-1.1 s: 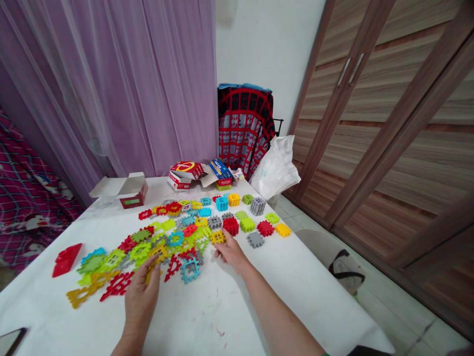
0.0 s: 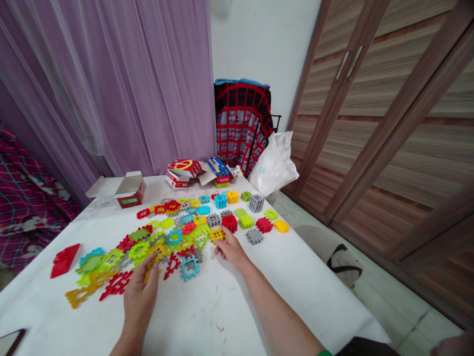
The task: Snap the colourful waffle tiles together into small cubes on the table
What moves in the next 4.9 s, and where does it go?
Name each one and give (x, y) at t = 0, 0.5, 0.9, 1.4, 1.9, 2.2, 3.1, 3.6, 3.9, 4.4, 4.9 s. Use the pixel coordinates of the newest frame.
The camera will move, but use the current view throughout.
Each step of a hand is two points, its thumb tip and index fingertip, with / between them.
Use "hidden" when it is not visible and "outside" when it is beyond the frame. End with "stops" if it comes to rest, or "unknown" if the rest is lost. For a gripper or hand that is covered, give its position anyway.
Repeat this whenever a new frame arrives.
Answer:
right hand: (213, 240)/(220, 226) (214, 240)/(219, 227) (213, 240)/(219, 227) (211, 248)/(210, 250) (214, 244)/(219, 229) (212, 243)/(217, 229) (242, 228)/(240, 215) (241, 226)/(239, 213) (232, 228)/(230, 217) (202, 245)/(205, 238) (208, 241)/(211, 232)

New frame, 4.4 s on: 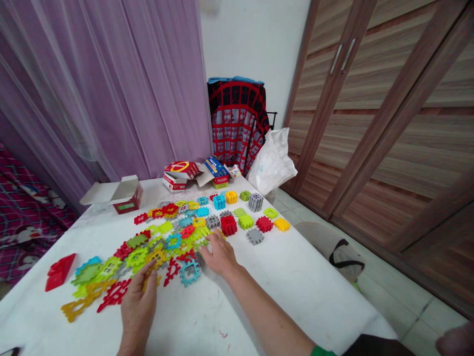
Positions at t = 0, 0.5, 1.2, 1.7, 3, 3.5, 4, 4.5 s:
solid yellow waffle tile: (146, 281) (146, 280) (147, 280) (146, 280) (150, 281) (161, 275) (151, 286) (156, 281)
left hand: (154, 271)/(153, 263) (154, 272)/(153, 262) (155, 272)/(153, 263) (155, 272)/(154, 263) (155, 273)/(156, 263) (155, 283)/(163, 272) (143, 297)/(153, 284) (165, 279)/(155, 260)
right hand: (202, 249)/(204, 241) (208, 244)/(211, 235) (209, 243)/(212, 235) (210, 243)/(212, 234) (196, 267)/(192, 270) (203, 260)/(200, 261) (209, 263)/(206, 263) (189, 282)/(187, 273)

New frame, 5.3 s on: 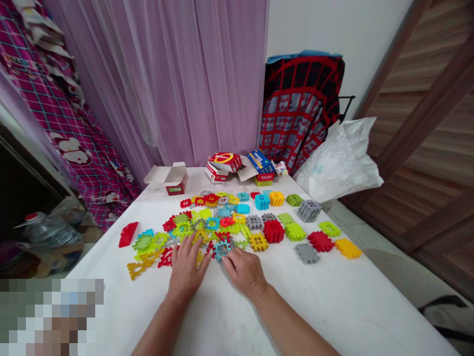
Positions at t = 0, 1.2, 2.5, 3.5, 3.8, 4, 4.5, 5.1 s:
lime green square frame tile: hidden hidden (178, 239) (229, 245) (231, 245) (229, 246) stops
left hand: (206, 253)/(202, 240) (197, 254)/(202, 247) (181, 237)/(183, 233) (221, 251)/(228, 247) (223, 244)/(223, 241) (224, 244)/(222, 244) (222, 243)/(219, 244) (222, 247)/(218, 252)
right hand: (224, 256)/(227, 263) (225, 255)/(225, 264) (232, 245)/(231, 255) (237, 239)/(234, 239) (237, 238)/(236, 237) (235, 239)/(235, 239) (234, 241)/(233, 241) (229, 261)/(227, 233)

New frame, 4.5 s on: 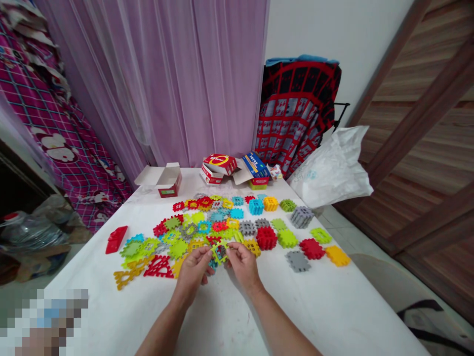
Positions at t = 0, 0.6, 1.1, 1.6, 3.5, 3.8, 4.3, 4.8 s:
lime green square frame tile: (219, 254) (218, 256) (232, 259) (334, 229) hidden (319, 232) stops
left hand: (214, 252)/(211, 252) (214, 257)/(210, 260) (207, 259)/(209, 263) (205, 268)/(206, 266) (208, 266)/(208, 271) stops
right hand: (226, 250)/(226, 248) (220, 270)/(219, 241) (234, 272)/(229, 246) (335, 240)/(325, 220) unknown

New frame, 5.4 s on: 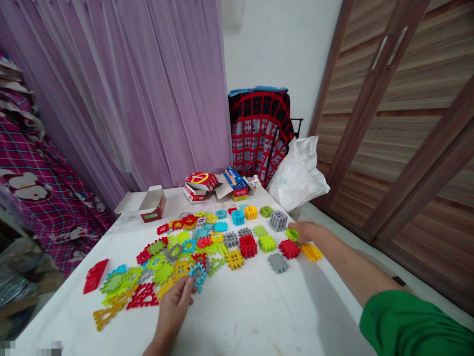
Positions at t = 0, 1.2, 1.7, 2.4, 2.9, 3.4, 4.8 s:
lime green tile with square hole: (133, 276) (133, 276) (133, 276) (133, 276) (131, 277) (130, 278) (196, 287)
left hand: (192, 278)/(195, 284) (192, 267)/(191, 261) (191, 268)/(192, 264) (171, 265)/(175, 260) (158, 271)/(157, 267) (157, 266)/(154, 267) (188, 290)/(190, 295)
right hand: (302, 245)/(290, 233) (305, 243)/(289, 229) (277, 224)/(271, 223) (207, 275)/(203, 272) (207, 275)/(203, 274) (206, 276)/(202, 276) (205, 297)/(204, 276)

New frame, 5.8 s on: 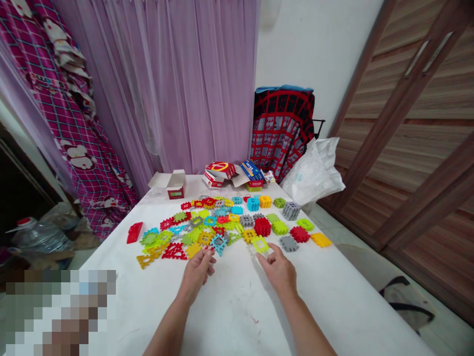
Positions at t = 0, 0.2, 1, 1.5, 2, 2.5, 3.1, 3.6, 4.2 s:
lime green square frame tile: (305, 223) (305, 223) (305, 223) (305, 223) (304, 224) (310, 216) (266, 241) (266, 241) (269, 244)
lime green tile with square hole: (260, 244) (269, 247) stops
small stack of lime green frame tiles: (305, 226) (305, 226) (305, 226) (305, 226) (305, 227) (311, 218) (266, 243) (266, 244) (269, 247)
right hand: (259, 255)/(266, 246) (270, 255)/(276, 248) (279, 253)/(281, 249) (305, 221)/(315, 216) (300, 225)/(305, 218) (304, 219)/(310, 214) (264, 247)/(270, 234) (263, 243)/(273, 233) (272, 258)/(268, 263)

